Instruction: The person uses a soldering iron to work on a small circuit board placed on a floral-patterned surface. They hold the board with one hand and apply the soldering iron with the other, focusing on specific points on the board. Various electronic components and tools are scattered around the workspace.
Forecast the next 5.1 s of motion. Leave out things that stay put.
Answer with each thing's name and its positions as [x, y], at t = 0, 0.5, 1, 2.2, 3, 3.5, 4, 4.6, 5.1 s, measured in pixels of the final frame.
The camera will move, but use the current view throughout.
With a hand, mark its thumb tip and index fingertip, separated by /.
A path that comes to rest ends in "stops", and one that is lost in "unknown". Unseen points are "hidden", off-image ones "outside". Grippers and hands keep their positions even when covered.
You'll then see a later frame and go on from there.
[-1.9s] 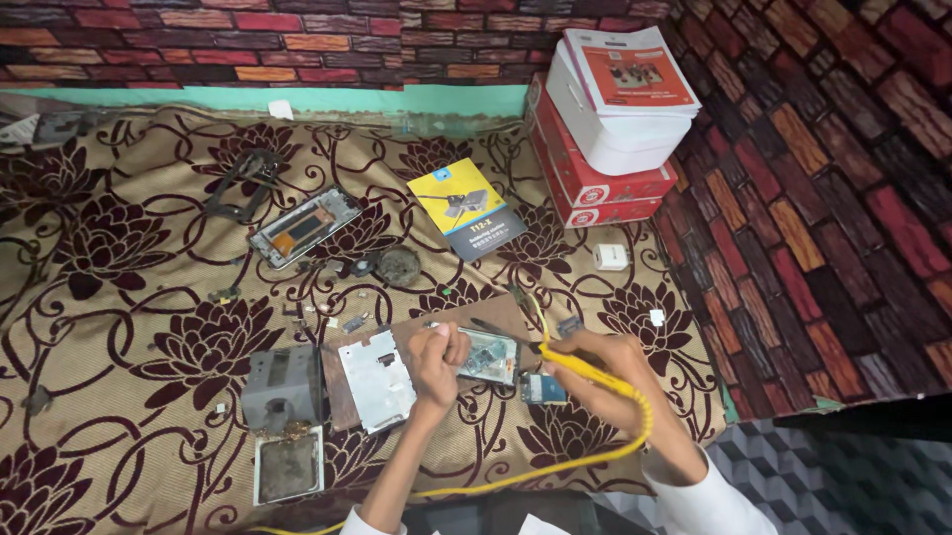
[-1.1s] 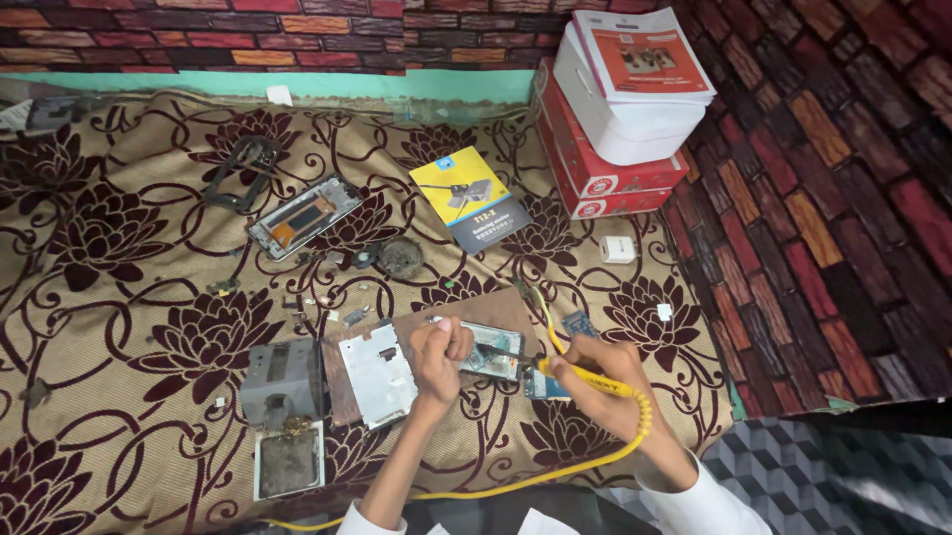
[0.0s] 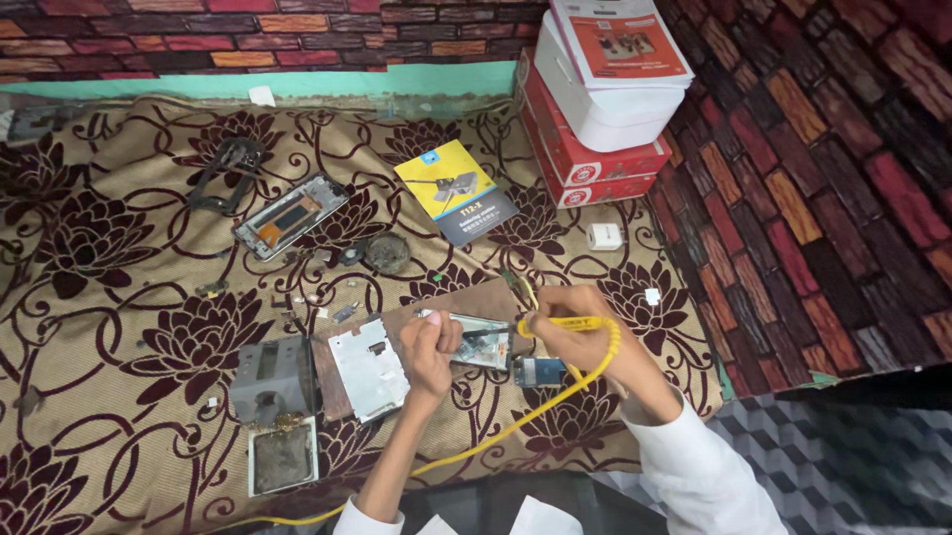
yellow soldering iron: [544, 325] [546, 348] [555, 354] [575, 377] [572, 352] stops
right hand: [528, 325]/[544, 333] [533, 349]/[551, 352] [543, 352]/[560, 359] [565, 367]/[585, 385] [563, 351]/[584, 365] [563, 350]/[585, 366] [561, 347]/[585, 364] [555, 357]/[574, 364] [553, 349]/[573, 360]

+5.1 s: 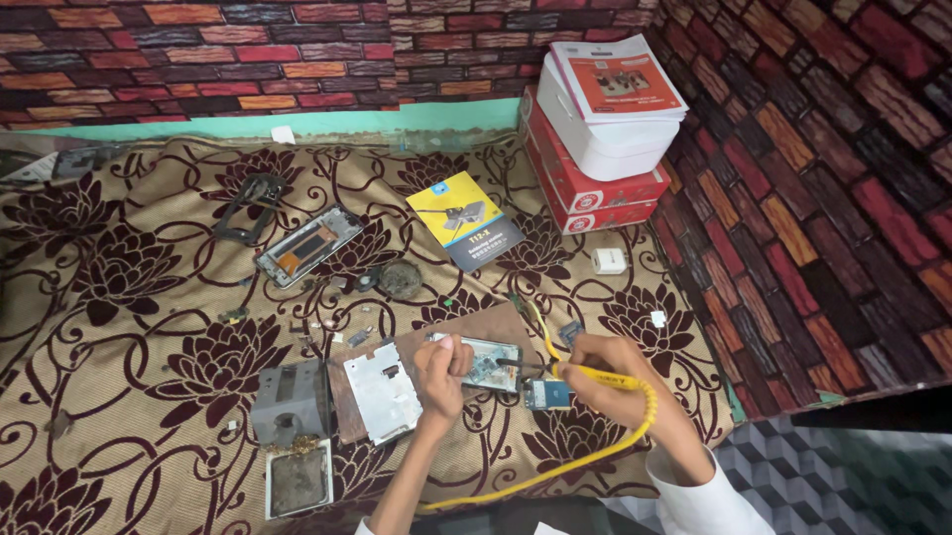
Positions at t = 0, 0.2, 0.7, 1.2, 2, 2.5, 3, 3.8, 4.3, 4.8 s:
yellow soldering iron: [577, 372] [577, 377] [576, 390] [565, 385] [564, 389] [567, 379] [560, 377] [560, 380] [562, 368] [566, 359]
right hand: [562, 372]/[582, 383] [565, 377]/[584, 383] [562, 384]/[581, 395] [547, 386]/[562, 381] [547, 393]/[562, 391] [551, 378]/[559, 363] [543, 380]/[564, 377] [540, 384]/[564, 384] [549, 371]/[556, 348] [552, 357]/[560, 346]

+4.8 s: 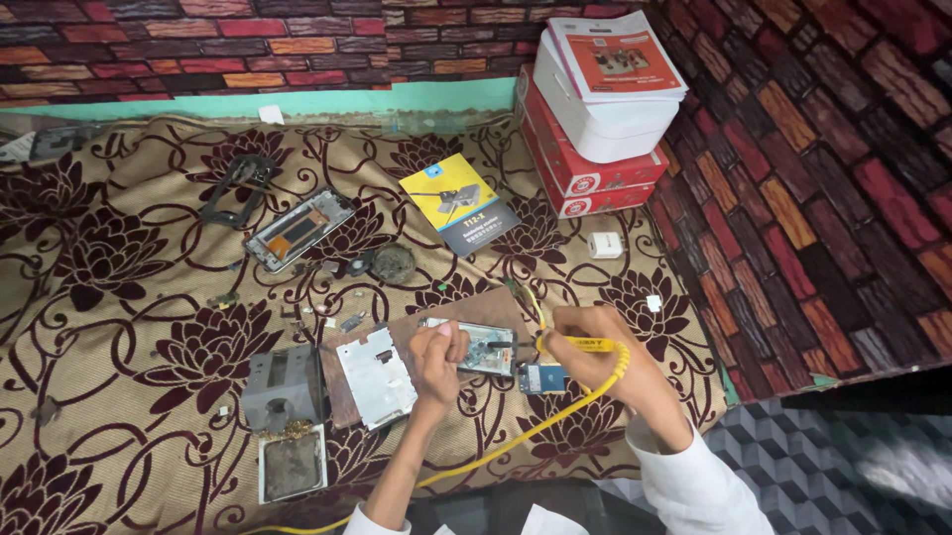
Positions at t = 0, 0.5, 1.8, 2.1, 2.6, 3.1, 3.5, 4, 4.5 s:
yellow soldering iron: [561, 343] [556, 345] [573, 360] [562, 357] [567, 346] [562, 356] [567, 346] [564, 345] [561, 350]
right hand: [547, 341]/[555, 330] [539, 343]/[547, 329] [566, 354]/[578, 365] [549, 355]/[559, 336] [558, 344]/[570, 355] [547, 354]/[567, 356] [555, 343]/[573, 355] [552, 341]/[569, 351] [548, 351]/[565, 354]

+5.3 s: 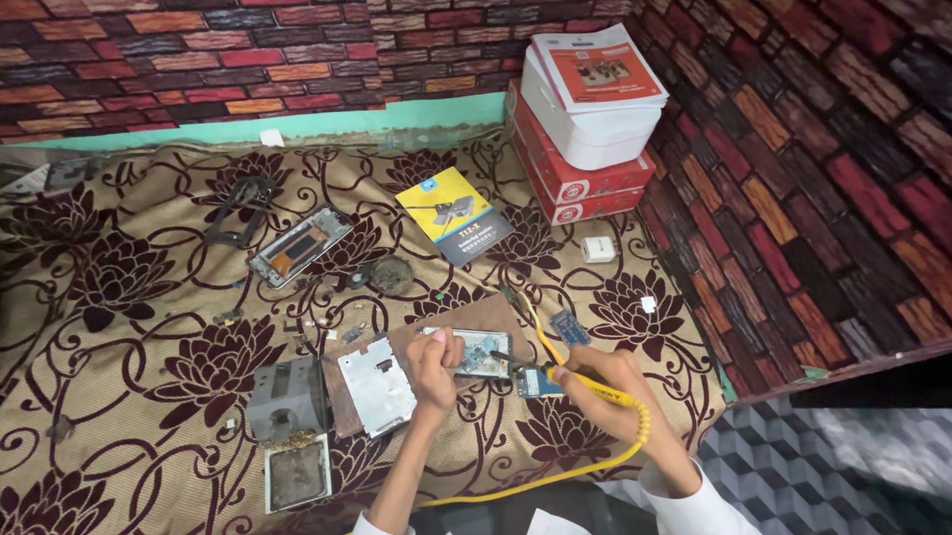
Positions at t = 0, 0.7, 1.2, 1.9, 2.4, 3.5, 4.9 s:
yellow soldering iron: [571, 379] [571, 381] [567, 359] [555, 346] [564, 344] [553, 351] [544, 356]
right hand: [560, 374]/[574, 382] [557, 377]/[572, 384] [552, 353]/[559, 344] [541, 346]/[551, 347] [554, 344]/[560, 333] [536, 349]/[544, 332] [533, 355]/[539, 345]

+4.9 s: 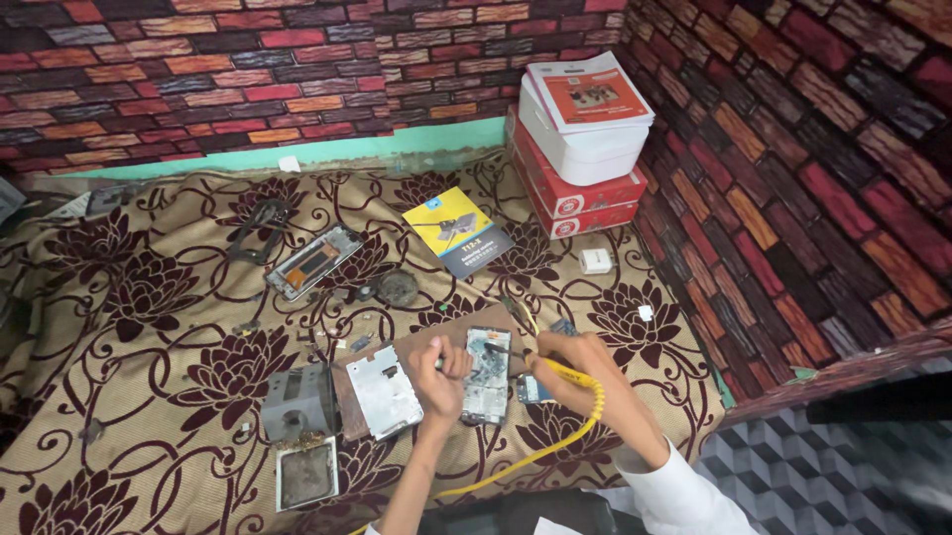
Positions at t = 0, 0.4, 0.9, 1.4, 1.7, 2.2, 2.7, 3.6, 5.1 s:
yellow soldering iron: [546, 366] [558, 383] [548, 389] [549, 382] [547, 379] [549, 369] [556, 371] [558, 384] [574, 406]
left hand: [436, 339]/[441, 368] [440, 344]/[446, 373] [445, 346]/[450, 375] [451, 345]/[457, 375] [452, 346]/[459, 375] [454, 346]/[459, 376] [453, 347]/[458, 377] [451, 347]/[456, 376] [457, 352]/[461, 382]
right hand: [535, 364]/[541, 355] [543, 380]/[554, 381] [536, 397]/[539, 383] [535, 381]/[544, 379] [532, 382]/[545, 379] [534, 372]/[550, 367] [541, 371]/[551, 366] [542, 383]/[558, 386] [563, 401]/[572, 407]

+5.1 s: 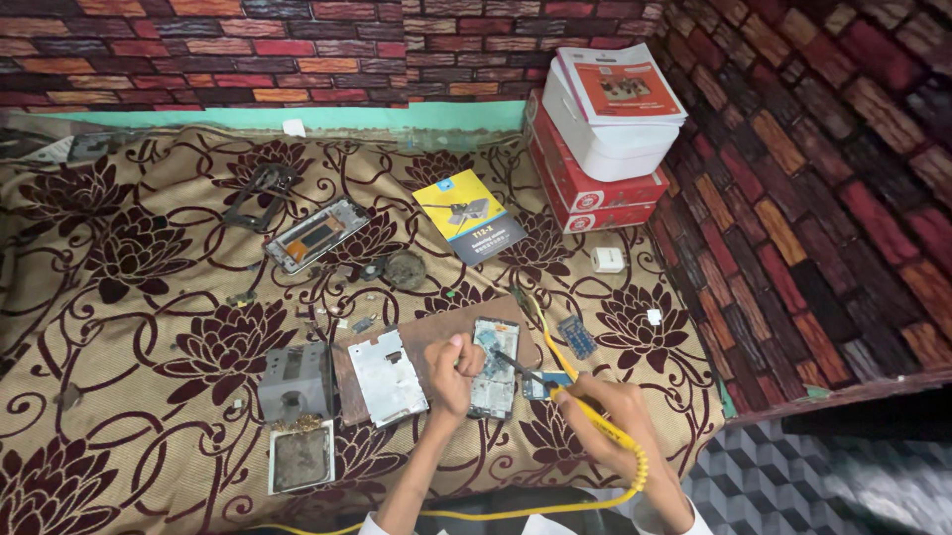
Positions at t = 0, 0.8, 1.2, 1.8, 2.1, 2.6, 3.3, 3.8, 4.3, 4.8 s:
yellow soldering iron: [573, 404] [578, 412] [581, 411] [591, 406] [597, 382] [576, 355] [589, 342] [590, 346] [581, 351] [577, 343]
right hand: [563, 398]/[570, 404] [570, 408]/[577, 414] [573, 409]/[578, 415] [584, 402]/[592, 414] [590, 380]/[604, 395] [569, 363]/[580, 357] [580, 346]/[597, 357] [580, 347]/[592, 359] [568, 355]/[587, 365] [565, 346]/[578, 345]

